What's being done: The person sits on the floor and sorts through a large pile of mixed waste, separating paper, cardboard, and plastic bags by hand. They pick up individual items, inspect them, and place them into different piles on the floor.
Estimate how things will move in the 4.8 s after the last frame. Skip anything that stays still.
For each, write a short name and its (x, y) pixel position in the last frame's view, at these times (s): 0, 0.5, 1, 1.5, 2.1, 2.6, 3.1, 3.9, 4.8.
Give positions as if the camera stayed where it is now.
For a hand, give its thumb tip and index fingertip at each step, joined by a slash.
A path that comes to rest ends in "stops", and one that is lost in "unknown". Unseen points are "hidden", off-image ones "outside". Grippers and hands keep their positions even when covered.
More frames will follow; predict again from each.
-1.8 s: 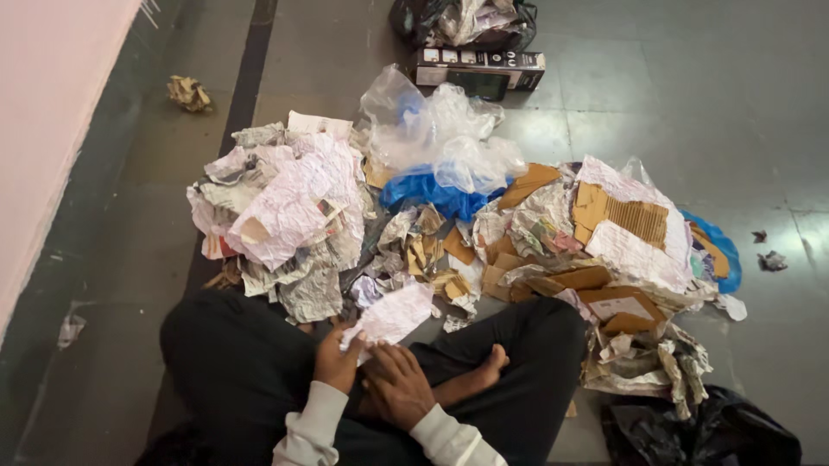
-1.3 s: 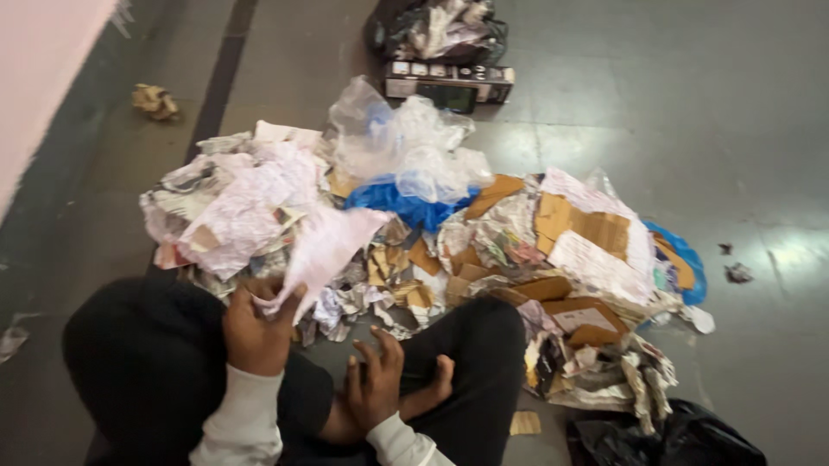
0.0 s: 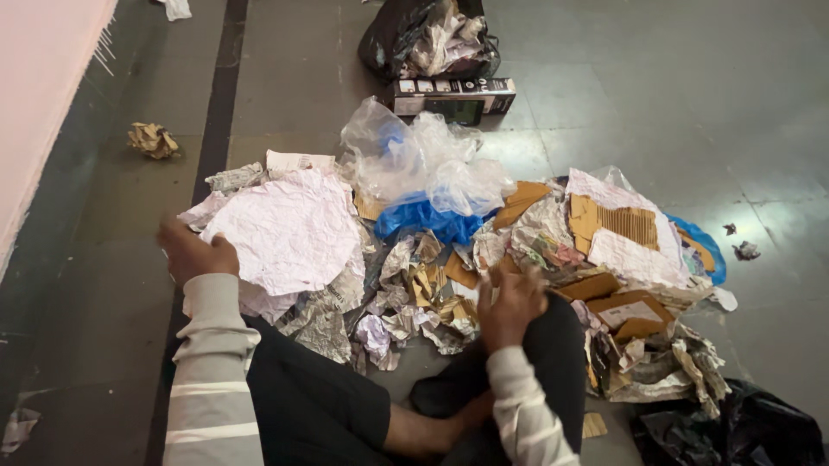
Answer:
newspaper scrap with pink and green picture: (544, 237) (538, 239) (389, 261) (248, 222) (240, 227) stops
large torn corrugated cardboard piece: (614, 224) (614, 224) (614, 224) (614, 224) (598, 220) (513, 224) (412, 253) (249, 196) (289, 189)
white printed paper slip: (632, 259) (632, 259) (632, 259) (632, 259) (632, 259) (632, 259) (632, 259) (632, 259) (542, 243)
left hand: (219, 236)/(172, 215) (254, 224)/(235, 208) (380, 281)/(375, 264) (244, 224)/(217, 214) (224, 231)/(142, 229) (320, 234)/(319, 228) (382, 265)/(381, 248) (278, 232)/(250, 208) (356, 255)/(353, 246)
right hand: (486, 279)/(496, 271) (496, 268)/(510, 254) (401, 330)/(395, 308) (545, 245)/(558, 238) (535, 242)/(571, 232) (472, 292)/(504, 269) (403, 343)/(401, 317) (446, 304)/(455, 280) (495, 265)/(524, 248)

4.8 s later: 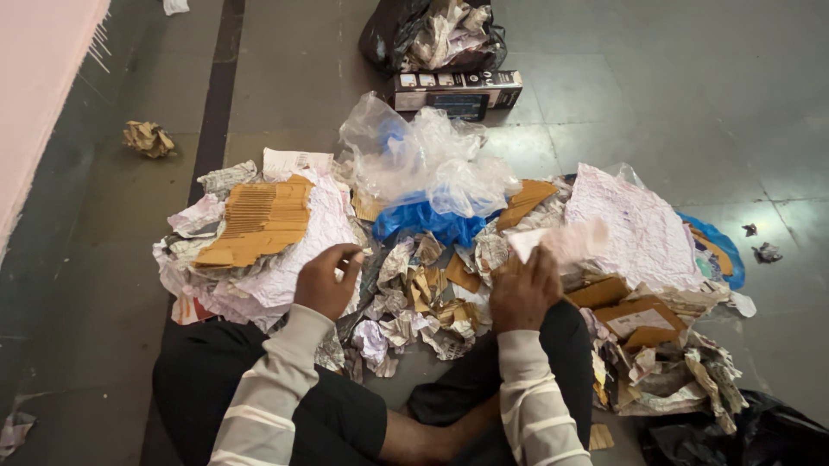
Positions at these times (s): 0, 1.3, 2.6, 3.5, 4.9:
white printed paper slip: (557, 243) (260, 233) (234, 239) stops
large wrinkled pinkish-white sheet: (631, 228) (631, 228) (412, 271) (255, 231) (294, 253)
left hand: (362, 258)/(359, 249) (239, 247)/(192, 211) (368, 284)/(355, 255) (178, 241)/(150, 239) (297, 293)/(294, 242)
right hand: (506, 266)/(538, 248) (560, 244)/(580, 245) (380, 363)/(384, 328) (390, 342)/(393, 314) (400, 329)/(407, 301)

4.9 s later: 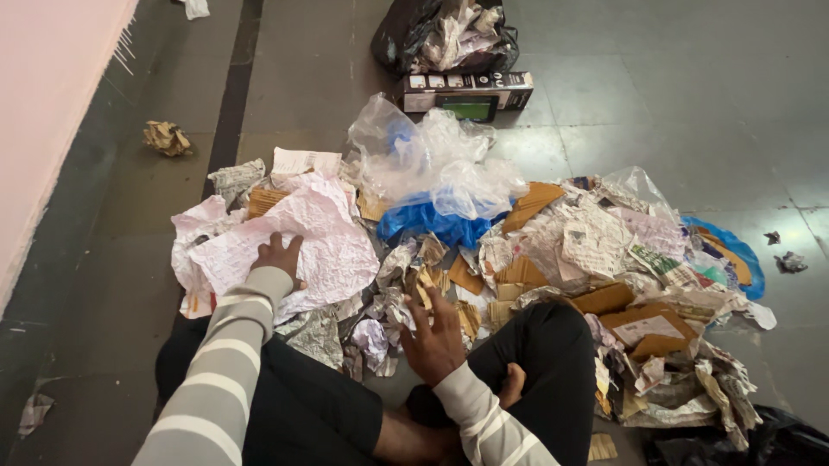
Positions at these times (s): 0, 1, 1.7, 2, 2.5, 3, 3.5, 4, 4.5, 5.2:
large wrinkled pinkish-white sheet: (295, 249) (282, 240) (269, 238) stops
small newspaper strip: (596, 242) (594, 242) (407, 264) (384, 271) (311, 214) (268, 225) (278, 221) stops
small ribbed cardboard piece: (522, 272) (522, 272) (522, 272) (522, 272) (502, 272) (484, 272) (467, 272) (425, 284) (284, 204) (262, 233)
small flat tan cardboard piece: (512, 293) (512, 293) (512, 293) (512, 293) hidden hidden hidden hidden hidden (442, 299)
left hand: (303, 288)/(301, 239) (297, 284)/(285, 235) (370, 277)/(369, 266) (385, 298)/(378, 288) (301, 235)/(298, 227) (239, 233)/(191, 237) (279, 226)/(239, 212) (414, 299)/(409, 271) (286, 221)/(258, 210) (284, 231)/(244, 220)
right hand: (402, 326)/(409, 298) (545, 254)/(572, 250) (410, 325)/(424, 287) (385, 348)/(386, 314) (502, 258)/(509, 245) (495, 294)/(515, 248) (485, 267)/(488, 262) (457, 285)/(456, 282) (474, 298)/(452, 281) (457, 289)/(459, 281)

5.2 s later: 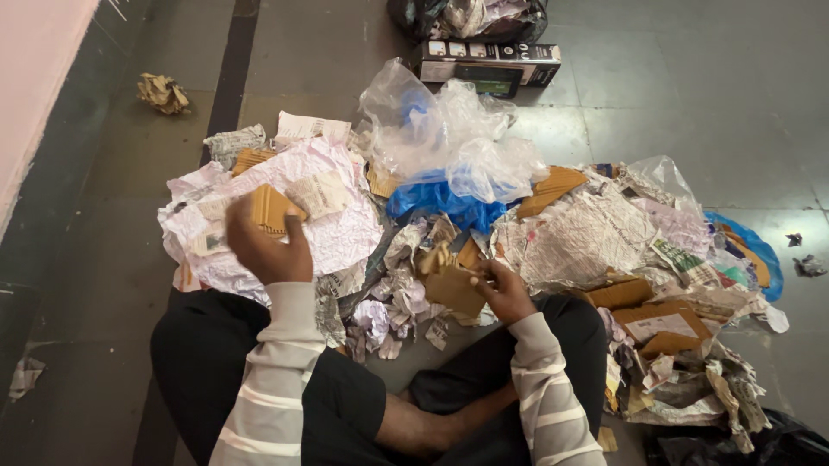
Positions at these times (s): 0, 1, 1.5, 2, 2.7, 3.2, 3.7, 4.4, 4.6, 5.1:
small flat tan cardboard piece: (455, 290) (310, 185) (312, 211) (312, 211) (312, 211) (312, 211) hidden hidden hidden hidden
newspaper sheet with dense text: (583, 239) (583, 239) (583, 239) (591, 238) (458, 259) (415, 247) (296, 204) (311, 219) stops
left hand: (294, 213)/(253, 199) (289, 196)/(270, 168) (266, 208)/(234, 184) (267, 198)/(254, 189) (399, 274)/(390, 256) (396, 257)/(393, 220) (264, 214)/(229, 177) (245, 197)/(211, 172) (245, 195)/(209, 165) (245, 189)/(209, 165)
right hand: (471, 281)/(472, 272) (493, 265)/(492, 261) (507, 275)/(504, 267) (512, 269)/(526, 248) (401, 325)/(403, 292) (388, 334)/(385, 307) (494, 167)/(501, 162) (490, 95)/(497, 97) (492, 91)/(498, 89) (494, 87)/(499, 90)

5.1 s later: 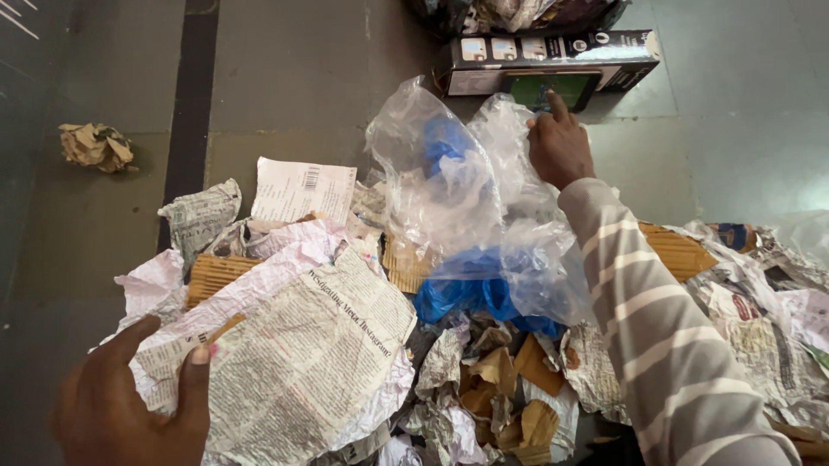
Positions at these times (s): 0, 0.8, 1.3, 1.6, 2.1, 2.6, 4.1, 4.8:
newspaper piece with red advertisements: (593, 371) (593, 371) (593, 371) (593, 371) (593, 371) (603, 378) (339, 390) (280, 411)
left hand: (206, 352)/(148, 337) (223, 341)/(190, 317) (238, 343)/(203, 320) (240, 349)/(208, 323) (307, 372)/(298, 345) (310, 370)/(302, 347) (315, 364)/(313, 336) (238, 341)/(193, 306)
right hand: (532, 127)/(539, 128) (535, 187)/(549, 162) (489, 211)/(496, 197) (554, 207)/(552, 192) (641, 367)/(658, 349) (630, 364)/(658, 350) outside/(461, 455) (511, 387)/(514, 370)

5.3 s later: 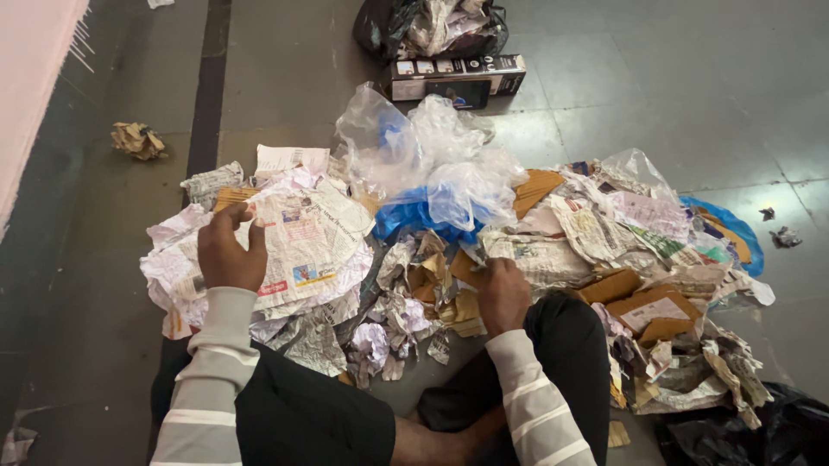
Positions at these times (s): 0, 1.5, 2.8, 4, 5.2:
long newspaper strip with headline and photo: (534, 258) (453, 277) (310, 239) (323, 236) (323, 236)
crumpled newspaper scrap: hidden hidden (549, 254) (304, 207) (279, 192)
left hand: (258, 225)/(244, 209) (364, 269)/(363, 253) (304, 256)/(291, 225) (289, 231)/(286, 232) (271, 225)/(262, 221)
right hand: (487, 270)/(487, 263) (456, 281)/(459, 266) (474, 277)/(520, 254) (390, 330)/(388, 299) (536, 239)/(556, 232)

